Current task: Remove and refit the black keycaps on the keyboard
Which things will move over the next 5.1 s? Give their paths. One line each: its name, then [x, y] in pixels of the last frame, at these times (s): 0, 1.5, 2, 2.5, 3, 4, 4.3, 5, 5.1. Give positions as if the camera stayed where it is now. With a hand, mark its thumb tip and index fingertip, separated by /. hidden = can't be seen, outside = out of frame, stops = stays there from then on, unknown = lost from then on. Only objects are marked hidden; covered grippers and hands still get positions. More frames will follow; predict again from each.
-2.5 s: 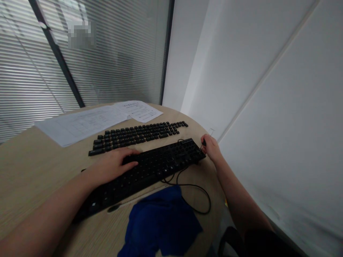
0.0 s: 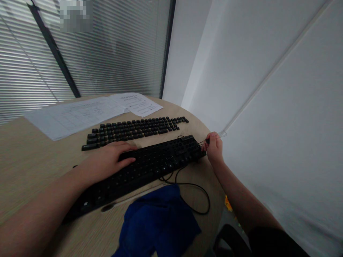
wire keycap puller with black handle: [208, 141] [164, 146] [167, 153] hidden hidden [212, 136] [211, 136] [212, 143] [211, 143]
small black keycap: [199, 145] hidden [152, 153] [183, 126] stops
left hand: [135, 157]/[138, 151] [148, 156]/[148, 152] [149, 160]/[152, 154] [134, 152]/[134, 152] [137, 154]/[137, 157] [135, 157]/[137, 155] [138, 162]/[142, 151] [140, 168]/[144, 154] [140, 168]/[143, 154]
right hand: [211, 132]/[208, 140] [160, 138]/[156, 148] [150, 164]/[148, 161] [184, 127]/[183, 126] [182, 130]/[180, 128] [216, 130]/[212, 134] [213, 133]/[209, 136] [215, 134]/[211, 143] [215, 135]/[211, 143]

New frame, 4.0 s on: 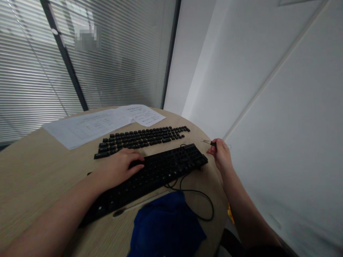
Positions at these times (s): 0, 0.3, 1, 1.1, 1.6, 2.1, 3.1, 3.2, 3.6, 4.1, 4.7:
wire keycap puller with black handle: [213, 144] [212, 144] [213, 150] [213, 150] [209, 151] [208, 152] [212, 151] [213, 151] [212, 151] [210, 152] [209, 151]
left hand: [143, 164]/[144, 162] [145, 169]/[148, 159] [147, 175]/[150, 162] [147, 175]/[149, 162] [146, 174]/[149, 162] [146, 174]/[149, 162] [148, 175]/[150, 162] [148, 175]/[150, 162] [148, 175]/[151, 162] [147, 175]/[151, 162] [190, 157]/[195, 153]
right hand: [216, 138]/[213, 142] [214, 141]/[210, 144] [216, 142]/[212, 150] [215, 143]/[212, 150] [208, 146]/[207, 152] [205, 146]/[206, 152] [214, 145]/[212, 151] [214, 145]/[212, 151] [214, 145]/[212, 150] [212, 145]/[210, 150] [209, 145]/[207, 151]

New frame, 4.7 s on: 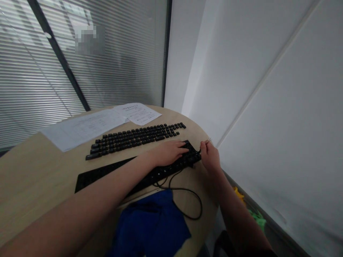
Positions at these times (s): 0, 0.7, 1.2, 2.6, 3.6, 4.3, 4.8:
wire keycap puller with black handle: [202, 148] [203, 149] [208, 146] [153, 156] hidden hidden hidden
long black keycap: [197, 153] [197, 153] [196, 149] [141, 159] [181, 128] [182, 133] [181, 137]
left hand: [181, 155]/[188, 151] [189, 156]/[194, 153] [188, 150]/[194, 144] [133, 163]/[137, 161] [129, 159]/[118, 168] [125, 155]/[116, 164] [112, 147]/[104, 156]
right hand: [202, 142]/[200, 148] [206, 142]/[204, 148] [215, 140]/[209, 146] [155, 156]/[149, 156] [185, 130]/[186, 131] [183, 135]/[186, 136] [189, 127]/[190, 131]

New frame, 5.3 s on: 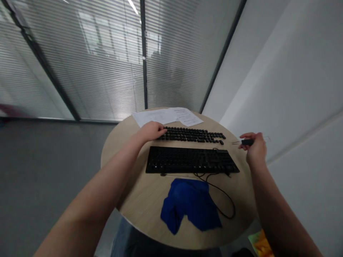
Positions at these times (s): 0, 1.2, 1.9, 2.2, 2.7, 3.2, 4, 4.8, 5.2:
wire keycap puller with black handle: [248, 142] [160, 150] [161, 156] [160, 158] [158, 161] [159, 164] [160, 160] [171, 139] [172, 134]
small black keycap: hidden [150, 168] [150, 168] [150, 168] [150, 168] [150, 168] [151, 167] [159, 145] [162, 139]
left hand: [165, 131]/[159, 136] [157, 152]/[158, 150] [156, 152]/[157, 151] [156, 152]/[158, 150] [156, 152]/[158, 151] [156, 152]/[158, 150] [156, 153]/[157, 151] [157, 141]/[158, 141] [159, 142]/[160, 138]
right hand: [259, 131]/[239, 137] [157, 151]/[158, 153] [156, 154]/[158, 159] [154, 162]/[157, 164] [151, 169]/[155, 170] [150, 171]/[154, 172] [153, 165]/[155, 167] [168, 135]/[169, 140] [169, 132]/[169, 135]

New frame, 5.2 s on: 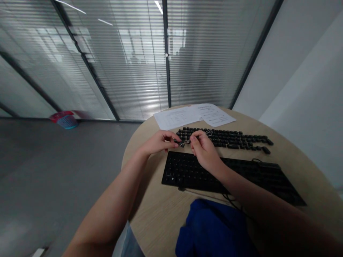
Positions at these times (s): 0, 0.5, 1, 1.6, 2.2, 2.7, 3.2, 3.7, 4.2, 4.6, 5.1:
wire keycap puller with black handle: [194, 138] [192, 142] [201, 134] [207, 128] [206, 130] [206, 130] [206, 130] [188, 156] [184, 169] [182, 171] [182, 173]
small black keycap: [182, 144] [179, 146] [175, 144] [174, 146] [174, 146] [175, 145] [176, 145] hidden hidden hidden hidden
left hand: [178, 147]/[180, 142] [177, 147]/[180, 144] [174, 145]/[177, 143] [172, 149]/[175, 147] [173, 148]/[173, 147] [174, 148]/[175, 147] [175, 146]/[176, 144] [177, 151]/[173, 151] [175, 158]/[170, 153] stops
right hand: [190, 136]/[190, 140] [187, 140]/[188, 144] [201, 126]/[201, 134] [207, 122]/[208, 128] [204, 124]/[206, 129] [204, 125]/[205, 129] [205, 124]/[206, 129] [182, 156]/[184, 160] [178, 167]/[182, 173] [175, 176]/[180, 179] [173, 180]/[178, 181]

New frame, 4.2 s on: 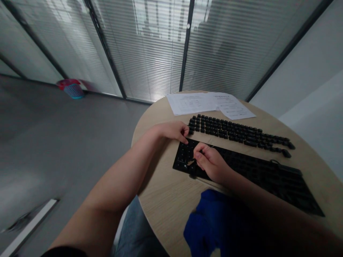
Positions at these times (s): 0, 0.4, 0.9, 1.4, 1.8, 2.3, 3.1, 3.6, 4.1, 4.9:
wire keycap puller with black handle: [198, 156] [196, 159] [196, 160] [197, 159] [201, 154] [214, 138] [213, 137] [219, 135] [286, 104] [301, 100]
small black keycap: [185, 166] [185, 166] [185, 166] [185, 166] [186, 162] [195, 142] [193, 139] [195, 130] stops
left hand: [186, 143]/[182, 138] [186, 144]/[182, 138] [186, 144]/[182, 137] [187, 144]/[182, 137] [187, 144]/[183, 137] [194, 135]/[194, 134] [193, 139]/[195, 138] [194, 132]/[195, 131] [194, 135]/[196, 135] [193, 133]/[195, 134]
right hand: [193, 154]/[194, 160] [188, 162]/[192, 165] [186, 166]/[190, 168] [188, 165]/[191, 167] [197, 154]/[198, 158] [215, 130]/[212, 138] [211, 132]/[208, 138] [220, 129]/[215, 136] [306, 92]/[288, 104] [318, 87]/[301, 101]

